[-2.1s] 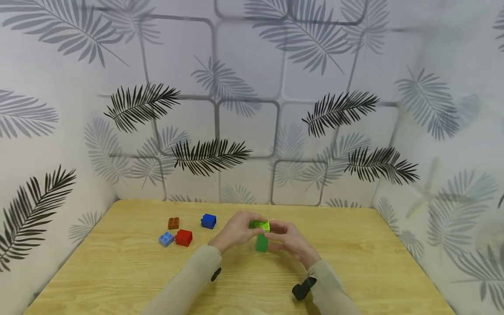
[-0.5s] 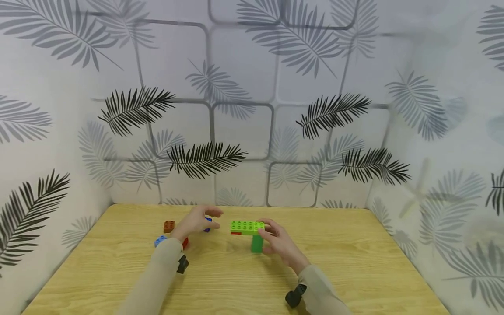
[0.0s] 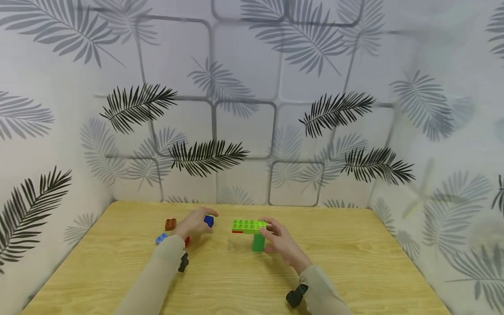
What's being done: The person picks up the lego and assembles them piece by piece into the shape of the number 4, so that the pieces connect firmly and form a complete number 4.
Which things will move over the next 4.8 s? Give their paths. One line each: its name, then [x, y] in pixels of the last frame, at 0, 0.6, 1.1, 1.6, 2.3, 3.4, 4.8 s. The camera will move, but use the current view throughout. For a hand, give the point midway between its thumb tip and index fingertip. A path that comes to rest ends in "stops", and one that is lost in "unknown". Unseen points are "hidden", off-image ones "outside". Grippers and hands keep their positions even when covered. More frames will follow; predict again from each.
dark blue lego brick: [209, 221] [211, 229] [213, 223] [217, 212] [234, 208] [259, 217] [261, 220]
left hand: [218, 218] [218, 225] [221, 215] [226, 206] [240, 203] [263, 210] [265, 214]

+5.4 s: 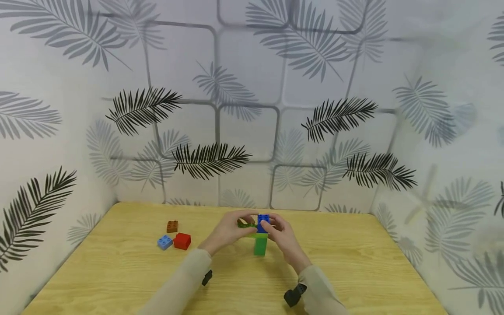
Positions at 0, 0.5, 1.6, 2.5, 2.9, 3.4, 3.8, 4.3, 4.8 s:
red lego brick: [182, 241] [182, 241] [182, 241] [197, 240] [213, 234] [225, 220] [235, 221] [236, 221] [241, 222]
left hand: [259, 216] [246, 217] [214, 228] [208, 231] [225, 222] [234, 215] [243, 215] [246, 216] [247, 220]

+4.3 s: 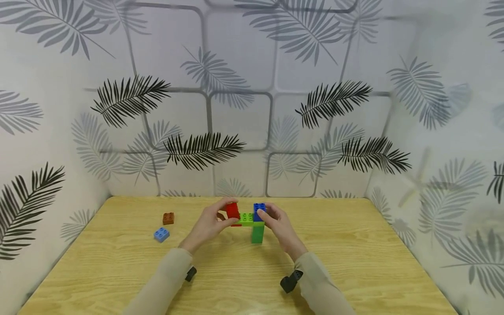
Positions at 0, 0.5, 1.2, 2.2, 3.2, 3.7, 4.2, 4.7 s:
brown lego brick: [169, 218] [169, 218] [169, 218] [169, 218] [169, 218] [172, 220] [184, 214] [209, 202]
left hand: [242, 205] [244, 209] [242, 210] [217, 211] [183, 208] [183, 215] [195, 206] [216, 196]

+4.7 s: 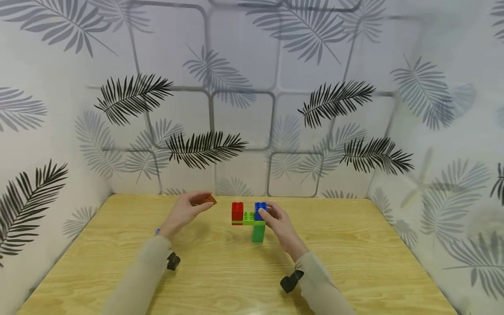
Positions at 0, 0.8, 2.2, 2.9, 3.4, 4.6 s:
brown lego brick: [210, 200] [239, 196] [260, 202] stops
left hand: [217, 195] [246, 193] [263, 198] [263, 200] [261, 200] [215, 200]

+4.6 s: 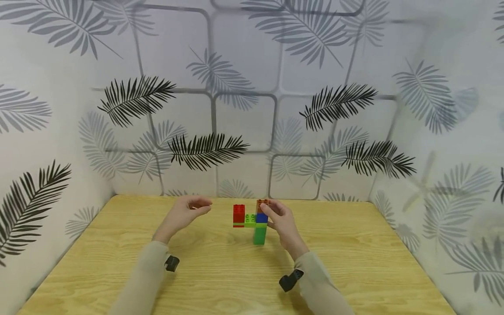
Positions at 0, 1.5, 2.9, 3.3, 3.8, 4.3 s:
light blue lego brick: [164, 233] [164, 233] [203, 209] [216, 207] [229, 203] [239, 206]
left hand: [216, 202] [178, 230] [210, 202] [223, 199] [237, 198] [245, 202]

